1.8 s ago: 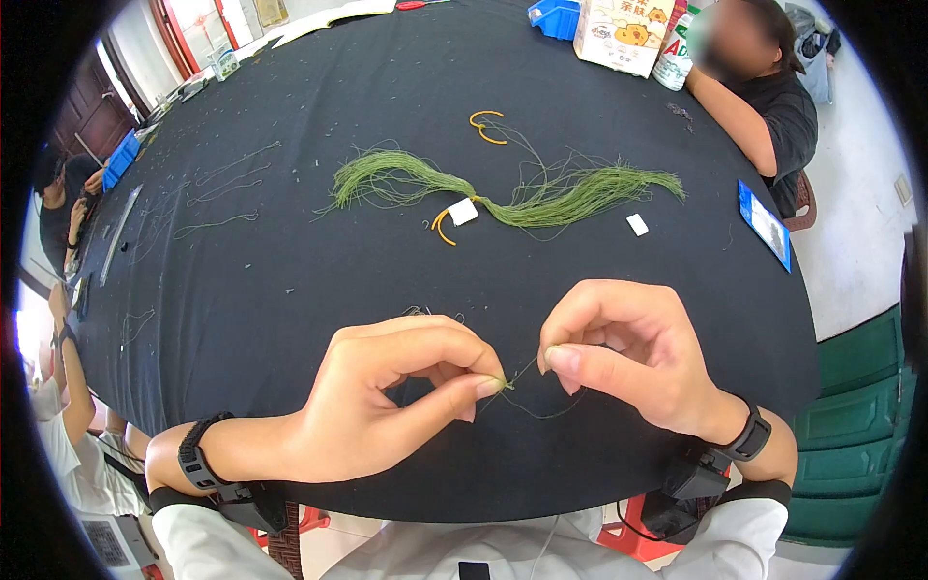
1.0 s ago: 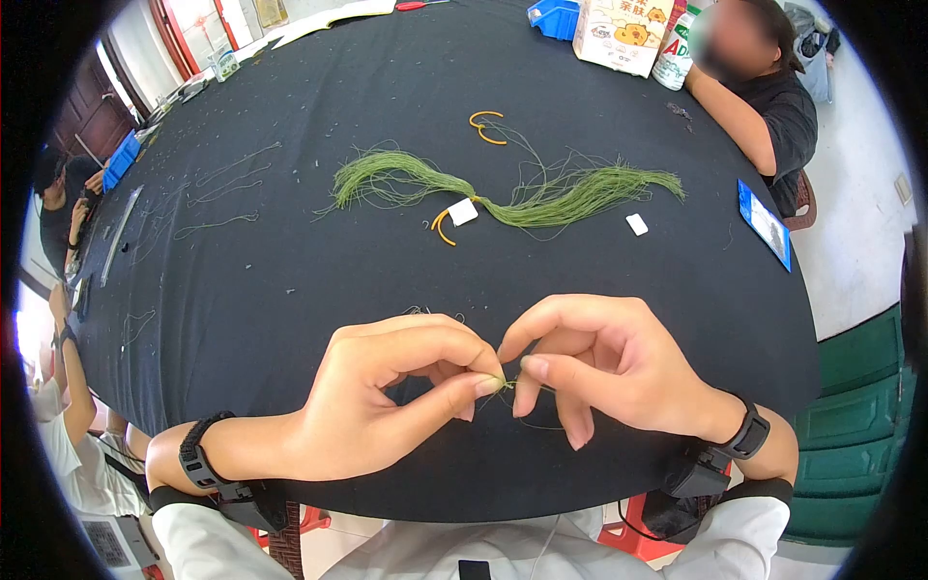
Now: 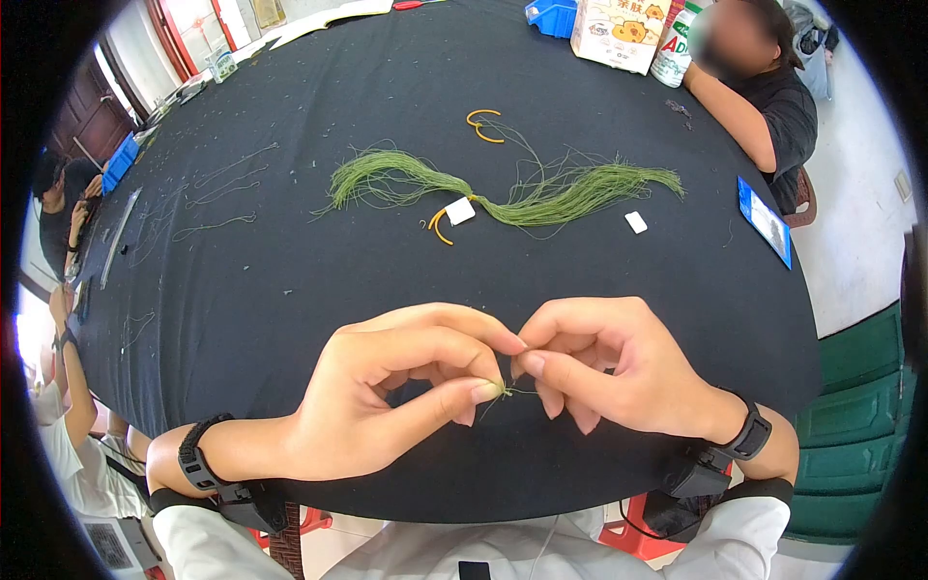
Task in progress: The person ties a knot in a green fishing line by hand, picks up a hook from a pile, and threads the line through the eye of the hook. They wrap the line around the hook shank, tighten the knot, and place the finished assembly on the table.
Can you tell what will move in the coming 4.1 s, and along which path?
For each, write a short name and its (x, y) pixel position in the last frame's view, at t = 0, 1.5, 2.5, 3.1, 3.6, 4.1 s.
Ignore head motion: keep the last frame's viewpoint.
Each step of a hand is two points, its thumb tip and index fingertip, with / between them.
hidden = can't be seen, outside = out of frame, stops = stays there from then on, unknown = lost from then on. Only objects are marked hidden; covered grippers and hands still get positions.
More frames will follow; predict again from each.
green fishing line strand: (516, 391) (520, 372) (522, 402) (554, 396) (538, 422) (487, 422)
small metal fishing hook: (506, 391) hidden (504, 382) (489, 351) (478, 335) (492, 357)
right hand: (532, 363)/(521, 370) (566, 380)/(543, 352) (585, 516)/(565, 506) (528, 556)/(529, 525) (594, 539)/(605, 534) (508, 403)/(483, 393)

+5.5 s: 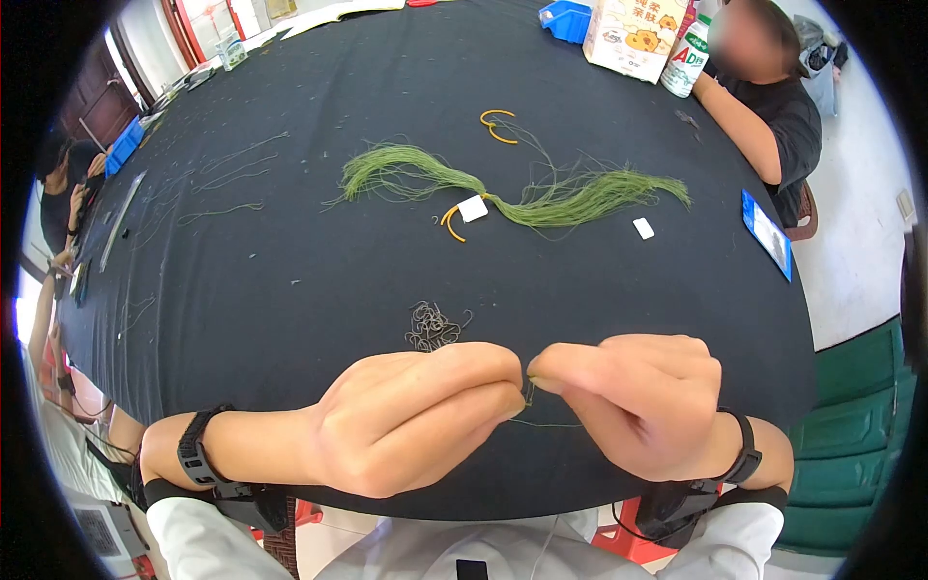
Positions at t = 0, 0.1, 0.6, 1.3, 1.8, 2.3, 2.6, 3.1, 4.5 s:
green fishing line strand: (544, 423) (547, 423) (540, 436) (533, 428) (525, 399) (549, 357) (514, 370) (518, 376) (519, 381)
small metal fishing hook: (526, 403) (527, 405) (524, 395) (520, 378) (541, 349) (565, 349) (534, 373) (516, 386) (519, 389)
left hand: (483, 401)/(502, 388) (484, 403)/(506, 391) (489, 399)/(507, 384) (488, 376)/(500, 367) (496, 374)/(506, 359) (492, 388)/(512, 352) (502, 398)/(520, 352) (505, 405)/(506, 377) (493, 391)/(514, 380)
right hand: (560, 377)/(546, 356) (554, 377)/(543, 353) (524, 380)/(511, 377) (531, 384)/(524, 372) (562, 350)/(553, 353) (593, 337)/(562, 348) (557, 370)/(537, 368) (530, 392)/(523, 389) (534, 389)/(524, 394)

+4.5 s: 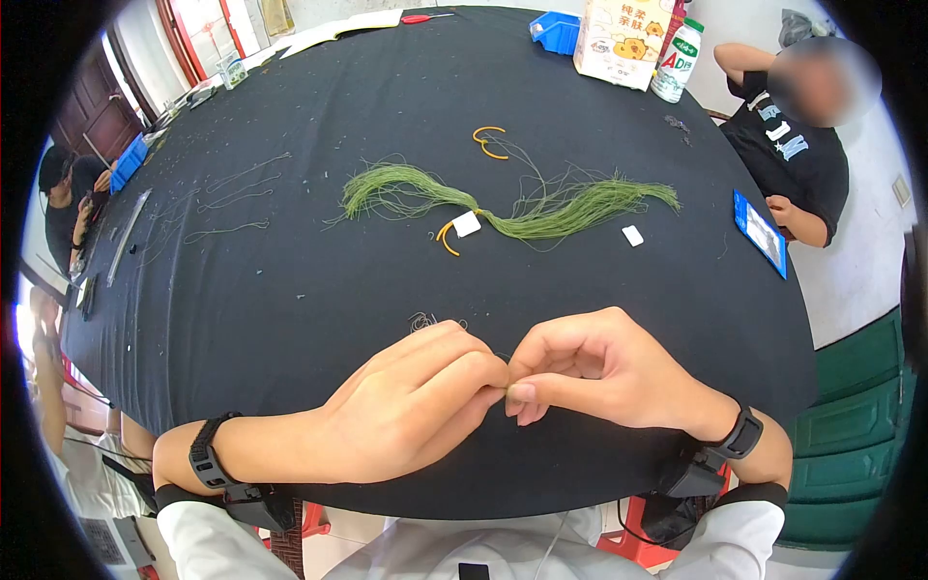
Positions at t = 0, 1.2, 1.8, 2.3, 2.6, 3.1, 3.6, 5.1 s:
green fishing line strand: (506, 383) (517, 363) (582, 305) (621, 313) (595, 281) (547, 250) (541, 266) (535, 271)
small metal fishing hook: (506, 390) (500, 380) (512, 410) (521, 447) (502, 391) (493, 341) (510, 383) (506, 388)
left hand: (483, 393)/(500, 381) (478, 389)/(486, 378) (487, 415)/(497, 409) (493, 455)/(510, 448) (476, 399)/(485, 390) (471, 355)/(477, 342) (487, 382)/(495, 366) (475, 382)/(489, 373)
right hand: (519, 389)/(512, 394) (559, 341)/(559, 331) (664, 174)/(665, 173) (707, 166)/(707, 167) (708, 158)/(707, 162) (580, 353)/(587, 344) (525, 389)/(523, 384) (536, 396)/(532, 392)

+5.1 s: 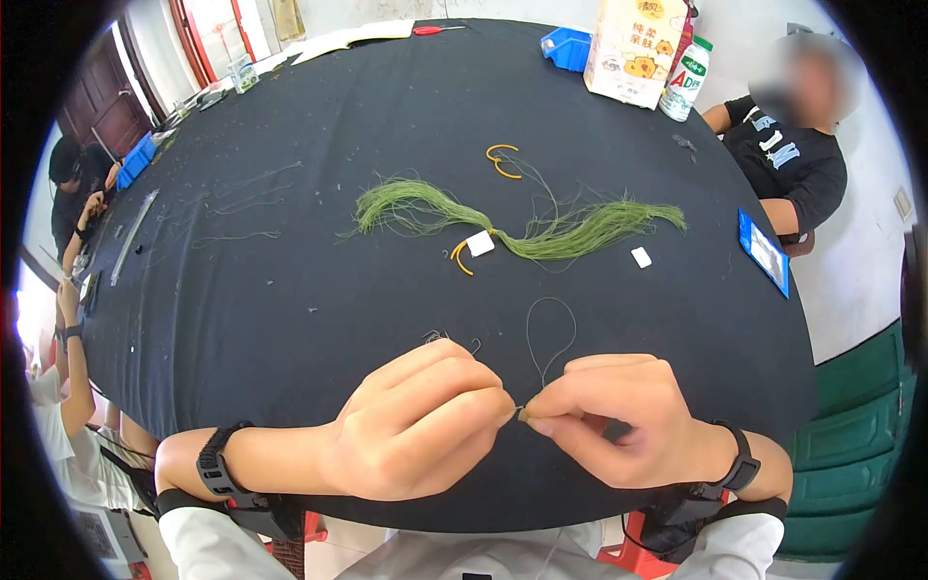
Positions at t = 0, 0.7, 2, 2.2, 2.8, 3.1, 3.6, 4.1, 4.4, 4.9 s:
green fishing line strand: (550, 299) (549, 303) (544, 304) (543, 307) (608, 326) (629, 334) (623, 331) (594, 254) (603, 281) (548, 329)
small metal fishing hook: (518, 413) (514, 410) (513, 405) (513, 399) (493, 361) (505, 375) (528, 397) (522, 383) stops
left hand: (486, 405)/(502, 399) (493, 408)/(509, 398) (483, 399)/(502, 392) (482, 396)/(501, 385) (483, 370)/(483, 359) (496, 385)/(497, 378) (502, 411)/(509, 400) (509, 400)/(515, 387) (516, 371)/(528, 310) (566, 378)/(584, 303)
right hand: (547, 421)/(544, 417) (548, 414)/(526, 399) (564, 405)/(551, 402) (566, 402)/(552, 396) (713, 276)/(687, 300) (784, 261)/(749, 278) (676, 316)/(662, 315) (615, 236)/(608, 243) (621, 249)/(611, 257) (577, 320)/(564, 318)

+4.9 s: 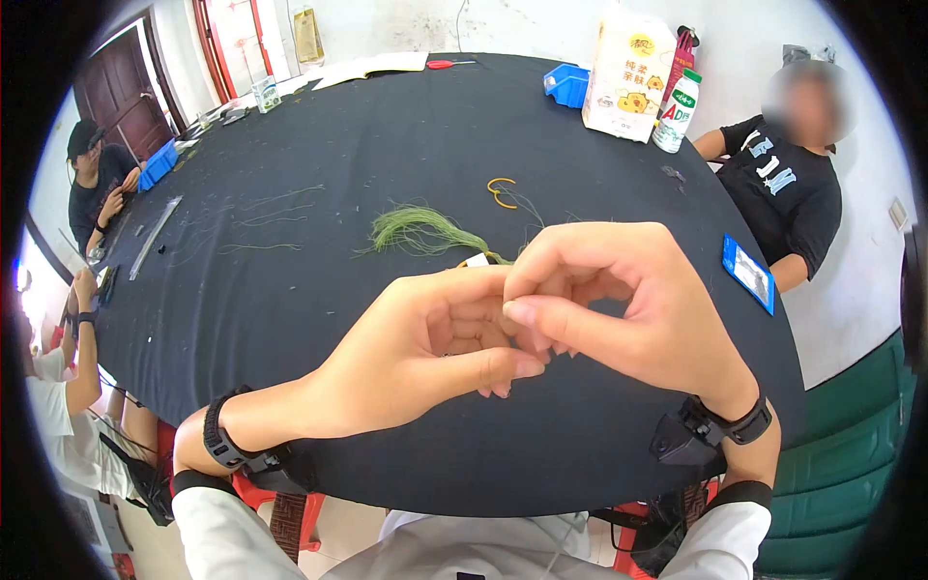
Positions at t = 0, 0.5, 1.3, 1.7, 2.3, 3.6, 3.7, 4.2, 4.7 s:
green fishing line strand: (510, 322) (485, 368) (473, 346) (400, 323) (277, 316) (250, 299) (249, 298) (251, 283) (244, 273)
small metal fishing hook: (510, 393) (510, 393) (507, 393) (474, 351) (329, 328) (284, 316) hidden hidden hidden
left hand: (526, 362)/(544, 306) (467, 323)/(481, 316) (423, 289)/(447, 290) (326, 276)/(354, 280) (220, 280)/(236, 276) (206, 269)/(219, 266) (206, 269)/(218, 266) (203, 264)/(216, 264) (212, 267)/(212, 269)
right hand: (530, 313)/(521, 312) (509, 395)/(510, 370) (502, 380)/(507, 374) (462, 343)/(469, 346) (315, 310)/(324, 311) (275, 311)/(279, 305) (275, 311)/(280, 307) (285, 282)/(288, 274) (283, 265)/(284, 259)

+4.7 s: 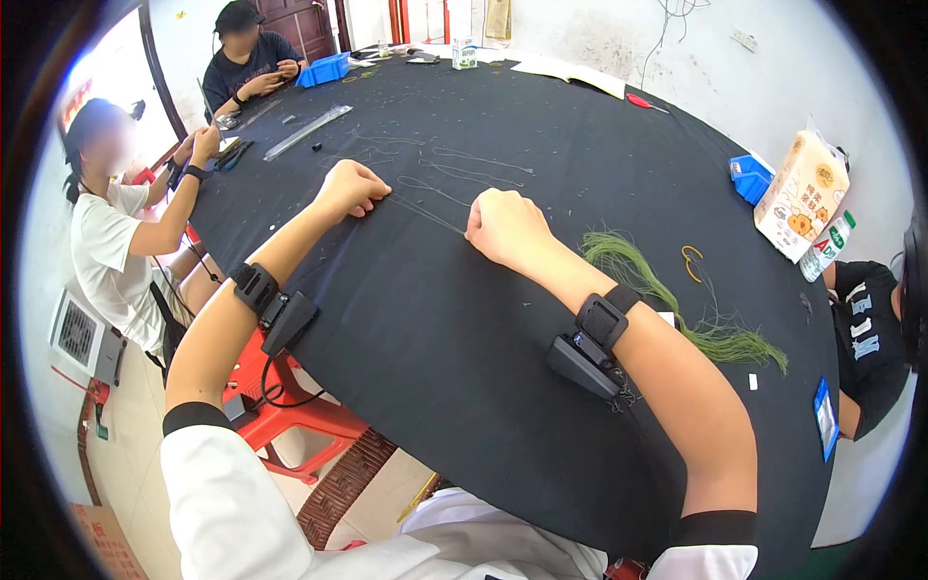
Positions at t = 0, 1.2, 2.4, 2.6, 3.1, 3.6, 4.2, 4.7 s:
green fishing line strand: (426, 215) (447, 220) stops
green fishing line strand: hidden hidden hidden hidden (725, 313) (739, 317) (756, 332) (765, 330)
left hand: (387, 190)/(382, 192) (407, 207)/(406, 198) (680, 309)/(693, 295) (679, 320)/(689, 307) (668, 318)/(672, 311) (666, 316)/(668, 311) (668, 316)/(670, 310) (674, 317)/(677, 308)
right hand: (482, 229)/(483, 224) (495, 217)/(493, 221) (751, 294)/(743, 283) (745, 311)/(738, 303) (763, 316)/(759, 316) (792, 316)/(785, 316) (822, 341)/(813, 347) (847, 348)/(842, 350)

